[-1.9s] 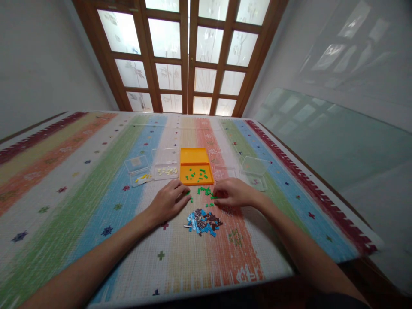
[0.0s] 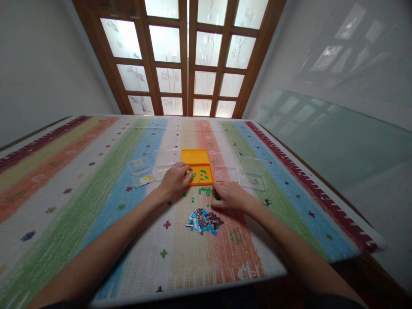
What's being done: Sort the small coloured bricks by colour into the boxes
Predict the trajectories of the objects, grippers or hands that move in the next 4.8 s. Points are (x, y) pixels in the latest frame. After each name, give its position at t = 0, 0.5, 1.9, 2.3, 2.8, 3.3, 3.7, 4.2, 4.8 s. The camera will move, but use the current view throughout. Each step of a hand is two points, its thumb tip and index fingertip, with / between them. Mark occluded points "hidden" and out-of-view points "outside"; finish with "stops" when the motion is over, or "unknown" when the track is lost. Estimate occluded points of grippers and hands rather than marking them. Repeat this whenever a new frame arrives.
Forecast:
small green brick: (185, 194) (185, 194) (185, 194) (185, 194) (185, 194) (185, 195) (187, 193) (187, 190) (186, 186)
small green brick: (213, 191) (216, 193) (210, 174) (203, 172) (203, 170) (202, 171) hidden hidden hidden
small green brick: hidden hidden hidden hidden hidden (206, 190) (205, 189) (204, 189) (199, 172)
left hand: (191, 175)/(192, 176) (212, 200)/(212, 205) (193, 180)/(193, 182) (195, 179)/(194, 183) (198, 186)/(199, 189) (182, 199)/(187, 197) (181, 195)/(186, 199) (182, 189)/(182, 196) (180, 187)/(180, 193)
right hand: (214, 201)/(215, 196) (219, 196)/(213, 199) (211, 175)/(209, 174) (204, 172)/(205, 171) (203, 169)/(204, 169) (204, 172)/(202, 172) (209, 189)/(206, 191) (205, 191)/(207, 193) (201, 172)/(202, 173)

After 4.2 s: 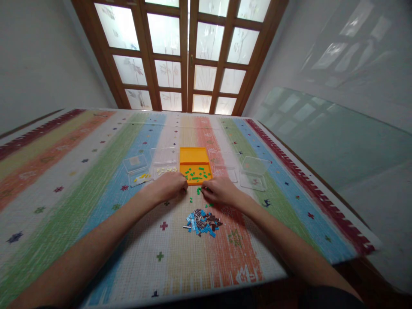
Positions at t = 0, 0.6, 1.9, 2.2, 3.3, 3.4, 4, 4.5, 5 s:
small green brick: (185, 189) (184, 185) (180, 179) (181, 174) (182, 183) (182, 183) (184, 177) stops
small green brick: (203, 188) (198, 170) (198, 170) (198, 169) (198, 172) (199, 175) hidden hidden hidden
left hand: (180, 189)/(180, 195) (178, 186)/(178, 192) (174, 183)/(176, 187) (178, 177)/(179, 180) (181, 188)/(177, 190) (180, 189)/(178, 191) (182, 178)/(181, 181) (182, 176)/(179, 179) (181, 178)/(183, 180)
right hand: (204, 190)/(205, 192) (200, 171)/(201, 172) (198, 171)/(199, 171) (198, 170)/(197, 169) (202, 173)/(197, 173) (204, 177)/(199, 178) (215, 191)/(208, 191) stops

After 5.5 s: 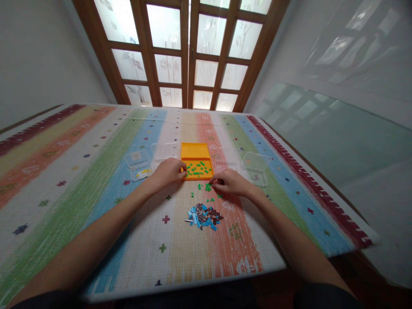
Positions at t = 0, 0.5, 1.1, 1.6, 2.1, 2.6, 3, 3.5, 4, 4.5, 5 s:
small green brick: (210, 183) (210, 182) (209, 169) (207, 166) hidden hidden hidden hidden hidden hidden hidden
small green brick: (199, 186) (199, 186) (199, 186) (200, 186) (199, 183) (197, 181) (194, 178) (185, 169) (186, 168) hidden hidden
left hand: (184, 172)/(184, 175) (192, 173)/(193, 175) (191, 183)/(193, 187) (196, 189)/(195, 191) (197, 188)/(195, 192) (192, 189)/(194, 189) (190, 185)/(191, 188) (183, 169)/(184, 171) (183, 170)/(184, 172) (197, 180)/(198, 181) (202, 191)/(203, 196)
right hand: (215, 186)/(209, 187) (214, 188)/(210, 187) (211, 171)/(209, 168) (209, 167)/(208, 165) (217, 179)/(214, 180) (209, 188)/(204, 188) (202, 191)/(200, 193) (201, 170)/(200, 171) (204, 172)/(202, 174) (214, 190)/(210, 191) (217, 192)/(214, 193)

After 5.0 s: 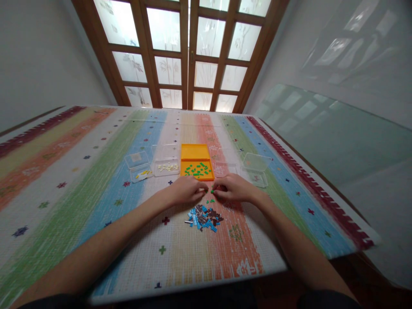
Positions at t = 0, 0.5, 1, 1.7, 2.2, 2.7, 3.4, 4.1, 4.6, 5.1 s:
small green brick: (207, 190) (207, 190) (204, 186) (185, 166) (185, 168) (193, 169) hidden hidden hidden hidden
left hand: (202, 192)/(203, 197) (203, 193)/(202, 197) (200, 191)/(197, 195) (184, 167)/(184, 168) (182, 169)/(182, 171) (192, 170)/(190, 171) (186, 194)/(192, 197) (194, 198)/(194, 200) (191, 199)/(192, 199) (189, 199)/(191, 195)
right hand: (217, 193)/(214, 194) (220, 188)/(217, 190) (212, 192)/(208, 196) (211, 192)/(209, 194) (211, 178)/(210, 178) unknown

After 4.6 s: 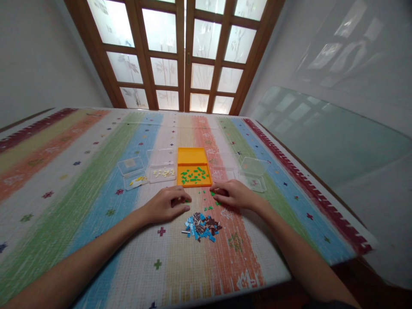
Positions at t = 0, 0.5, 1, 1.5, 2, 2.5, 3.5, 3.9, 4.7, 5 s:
small green brick: (212, 194) (212, 194) (212, 194) (212, 194) (212, 194) (212, 195) (206, 178) (202, 174) (191, 173) (190, 171)
right hand: (215, 197)/(211, 195) (216, 197)/(211, 197) (219, 197)/(216, 198) (219, 197)/(216, 199) (218, 198)/(214, 198) (217, 198)/(212, 198) (207, 183)/(205, 184) (205, 176)/(200, 177) (194, 175)/(190, 175) (194, 174)/(190, 174)

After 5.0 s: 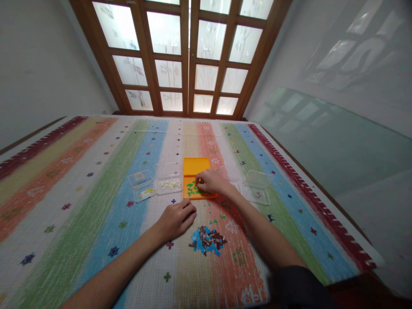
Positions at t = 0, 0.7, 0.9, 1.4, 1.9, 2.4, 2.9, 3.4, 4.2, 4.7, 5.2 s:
right hand: (199, 185)/(196, 184) (199, 186)/(196, 185) (198, 187)/(194, 187) (194, 193)/(190, 193) (203, 192)/(202, 193) (224, 221)/(221, 219) (225, 220)/(224, 220) (224, 215)/(220, 218) (225, 212)/(222, 216) (224, 211)/(222, 213) (222, 217)/(222, 218)

